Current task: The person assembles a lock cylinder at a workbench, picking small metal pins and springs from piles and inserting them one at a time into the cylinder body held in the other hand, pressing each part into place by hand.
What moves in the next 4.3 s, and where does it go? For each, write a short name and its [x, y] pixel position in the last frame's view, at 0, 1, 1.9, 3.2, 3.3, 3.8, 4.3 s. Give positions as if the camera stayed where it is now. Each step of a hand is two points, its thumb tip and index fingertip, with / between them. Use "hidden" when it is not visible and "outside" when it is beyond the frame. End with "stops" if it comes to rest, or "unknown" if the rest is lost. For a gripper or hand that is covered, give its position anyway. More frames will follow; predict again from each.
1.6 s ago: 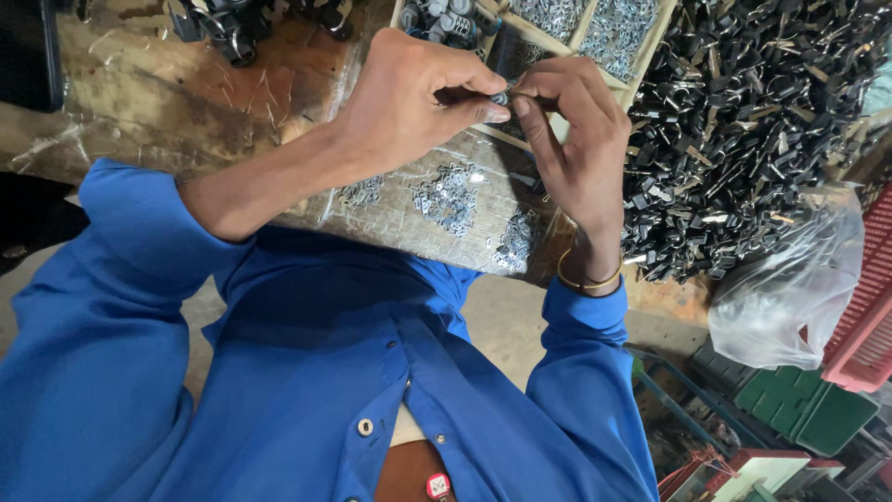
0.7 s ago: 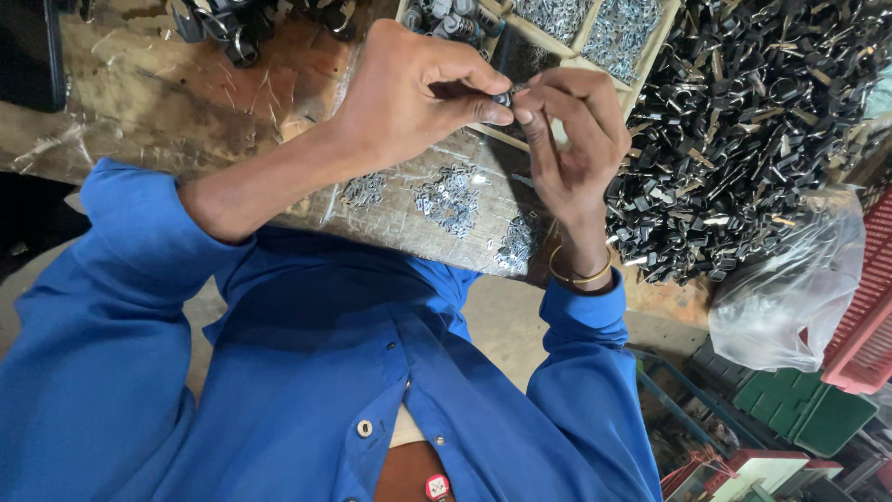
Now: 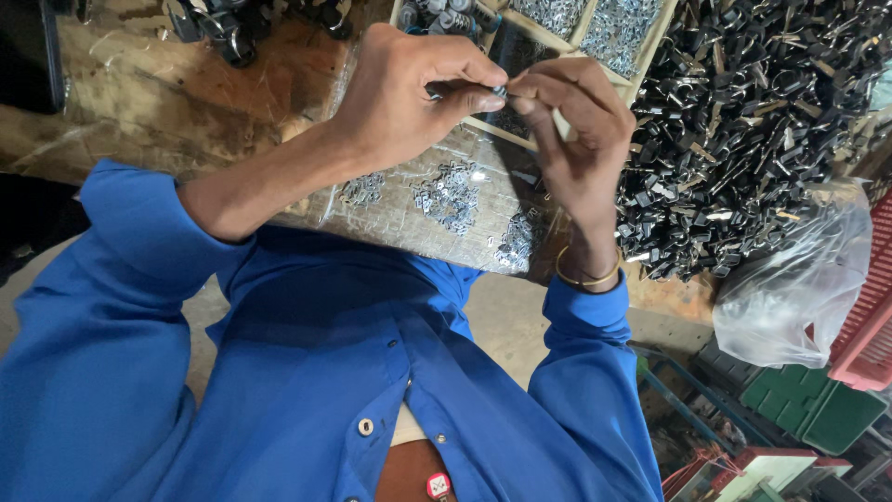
metal lock cylinder with blue end: [498, 92] [574, 116] [531, 118] [627, 93] [629, 87] [602, 87] [584, 106]
left hand: [496, 95]/[496, 77] [564, 123]/[562, 109] [525, 126]/[519, 111] [613, 98]/[614, 83] [616, 92]/[617, 78] [595, 94]/[597, 78] [568, 108]/[571, 96]
right hand: [517, 97]/[520, 85] [585, 108]/[590, 106] [542, 108]/[546, 103] [629, 84]/[636, 82] [648, 81]/[656, 81] [625, 86]/[626, 85] [602, 172]/[616, 163]

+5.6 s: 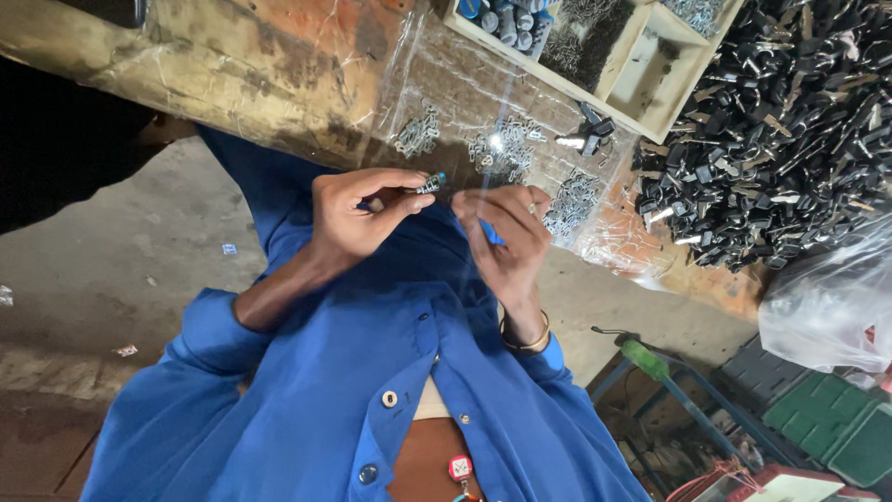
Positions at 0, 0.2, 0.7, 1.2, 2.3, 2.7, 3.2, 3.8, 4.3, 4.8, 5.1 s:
metal lock cylinder with blue end: [429, 184] [436, 184] [414, 182] [438, 174] [564, 165] [562, 147] [575, 140] [570, 138] [529, 113] [574, 136] [583, 136]
left hand: [430, 194]/[423, 172] [432, 197]/[426, 179] [404, 194]/[402, 176] [430, 191]/[426, 169] [545, 181]/[552, 158] [543, 165]/[551, 138] [557, 157]/[559, 131] [546, 156]/[559, 133] [508, 135]/[511, 108] [559, 159]/[558, 130] [556, 155]/[569, 134]
right hand: [454, 215]/[459, 205] [454, 198]/[459, 189] [442, 189]/[441, 161] [470, 217]/[470, 197] [642, 153]/[673, 126] [602, 194]/[680, 145] [605, 175]/[626, 163] [572, 157]/[601, 139] [549, 164]/[569, 136] [603, 155]/[622, 146] [583, 158]/[613, 153]

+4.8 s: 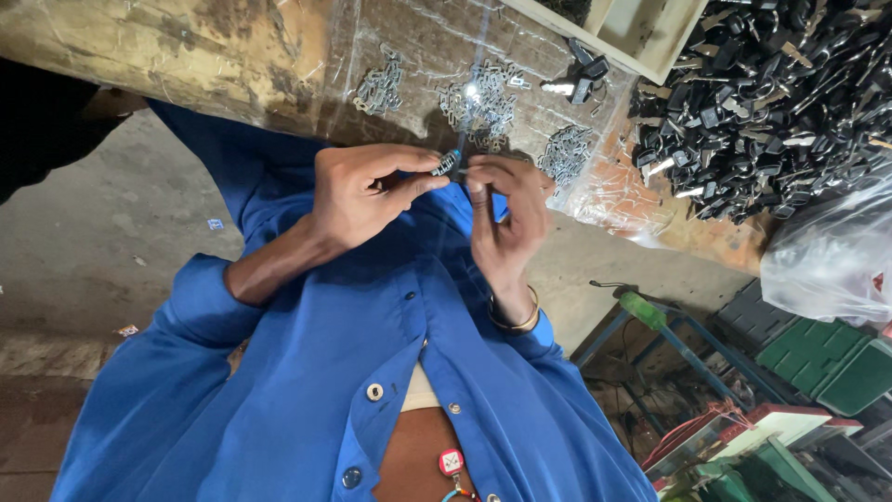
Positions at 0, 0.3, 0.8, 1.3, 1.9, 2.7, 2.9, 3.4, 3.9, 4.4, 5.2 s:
metal lock cylinder with blue end: [446, 163] [451, 164] [446, 152] [438, 147] [392, 135] [418, 130] [422, 130] [432, 167] [437, 149] [446, 112] [438, 101]
bunch of black-headed keys: [583, 75] [583, 75] [583, 75] [583, 75] [583, 75] [583, 75] [583, 75] [583, 75] [583, 75] [556, 174] [505, 152]
left hand: [437, 183]/[431, 159] [433, 181]/[437, 165] [432, 171]/[430, 146] [425, 167]/[419, 145] [382, 154]/[373, 133] [402, 148]/[400, 126] [400, 152]/[404, 137] [421, 169]/[417, 151] [434, 153]/[357, 141] [434, 117]/[355, 103] [422, 98]/[336, 89]
right hand: [472, 178]/[480, 173] [455, 182]/[475, 179] [492, 195]/[507, 179] [459, 184]/[463, 173] [414, 142]/[414, 113] [427, 151]/[444, 132] [423, 154]/[445, 137] [435, 184]/[440, 156] [454, 172]/[460, 119] [572, 132]/[607, 108] [515, 121]/[534, 95]

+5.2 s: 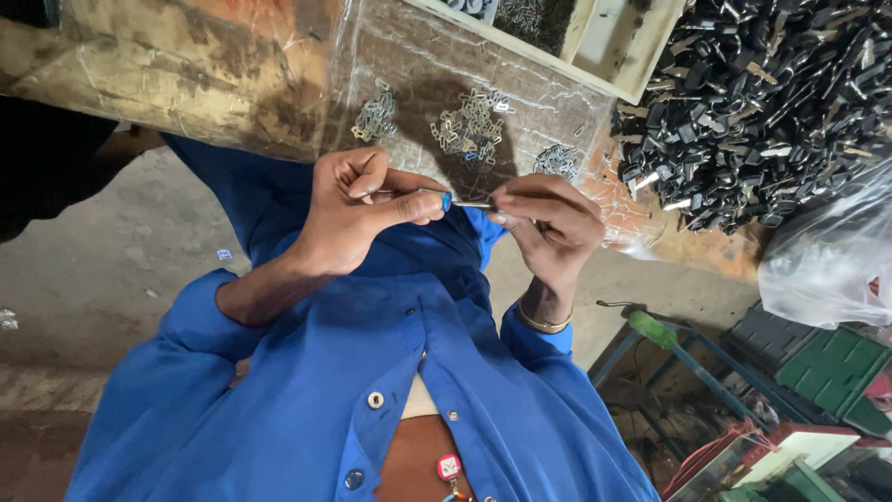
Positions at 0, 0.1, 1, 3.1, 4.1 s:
bunch of black-headed keys: hidden hidden hidden [553, 73] [569, 62]
left hand: [423, 200]/[361, 197] [420, 196]/[358, 195] [427, 297]/[422, 273] outside unknown
right hand: [492, 212]/[503, 198] [492, 210]/[496, 201] [670, 99]/[674, 93] [600, 43]/[624, 19] outside

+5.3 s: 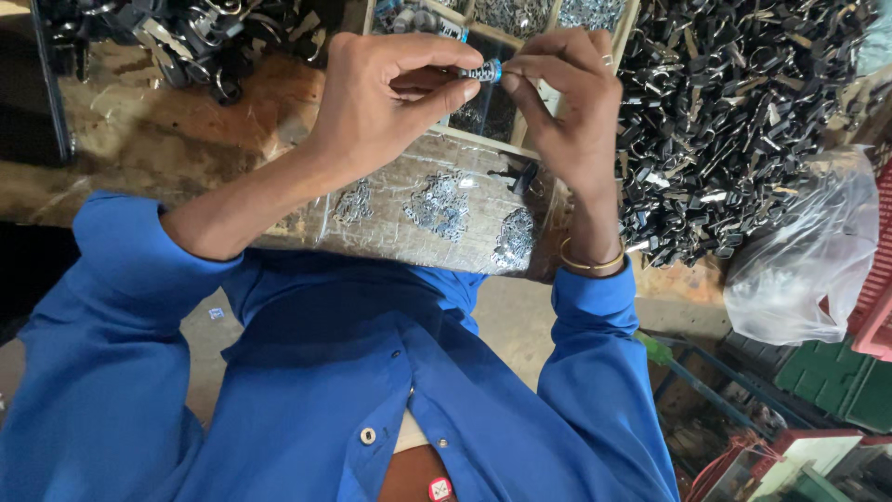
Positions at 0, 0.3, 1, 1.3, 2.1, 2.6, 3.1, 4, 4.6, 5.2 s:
metal lock cylinder with blue end: [482, 71] [483, 78] [477, 82] [481, 72] [477, 80] [479, 76] [474, 88] stops
left hand: [470, 88]/[476, 59] [476, 92]/[479, 62] [476, 93]/[473, 68] [471, 88]/[472, 61] [476, 90]/[474, 65] [464, 92]/[464, 66] [462, 96]/[463, 72] [458, 96]/[457, 77] stops
right hand: [507, 78]/[516, 68] [507, 75]/[508, 65] [489, 78]/[492, 69] [507, 73]/[510, 56] [494, 81]/[488, 69] [494, 80]/[493, 56] [489, 78]/[495, 69] [477, 95]/[474, 77] [491, 83]/[491, 69] [486, 87]/[488, 72]

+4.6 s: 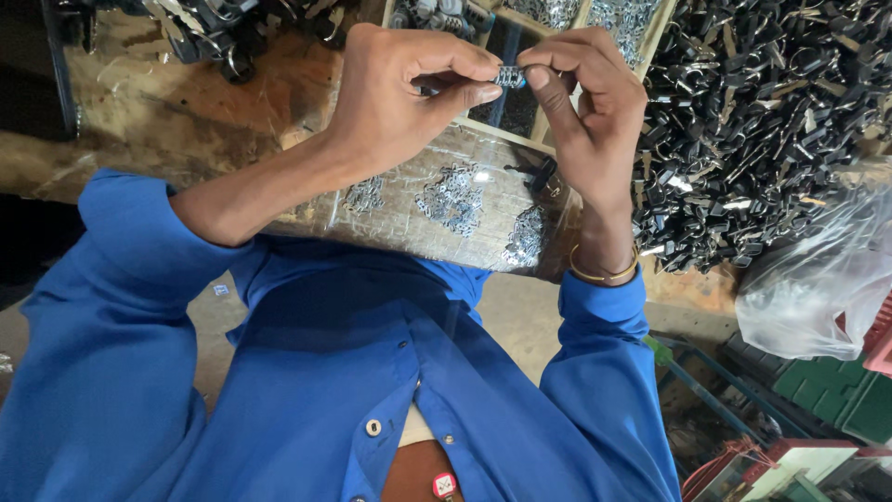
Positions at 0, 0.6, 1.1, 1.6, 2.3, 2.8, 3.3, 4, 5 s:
metal lock cylinder with blue end: [507, 77] [506, 76] [496, 87] [493, 91] [477, 100] [475, 110] [482, 113] [470, 163] [363, 276]
left hand: [492, 87]/[492, 65] [494, 86]/[493, 67] [488, 95]/[486, 78] [484, 101]/[482, 85] [469, 111]/[467, 101] [465, 120]/[459, 110] [467, 123]/[467, 116] [449, 175]/[443, 164] [358, 288]/[350, 276]
right hand: [527, 72]/[528, 56] [521, 76]/[525, 59] [509, 94]/[511, 72] [514, 94]/[516, 80] [496, 103]/[494, 90] [499, 111]/[496, 99] [513, 117]/[497, 85] [499, 245]/[510, 229] [392, 303]/[392, 297]

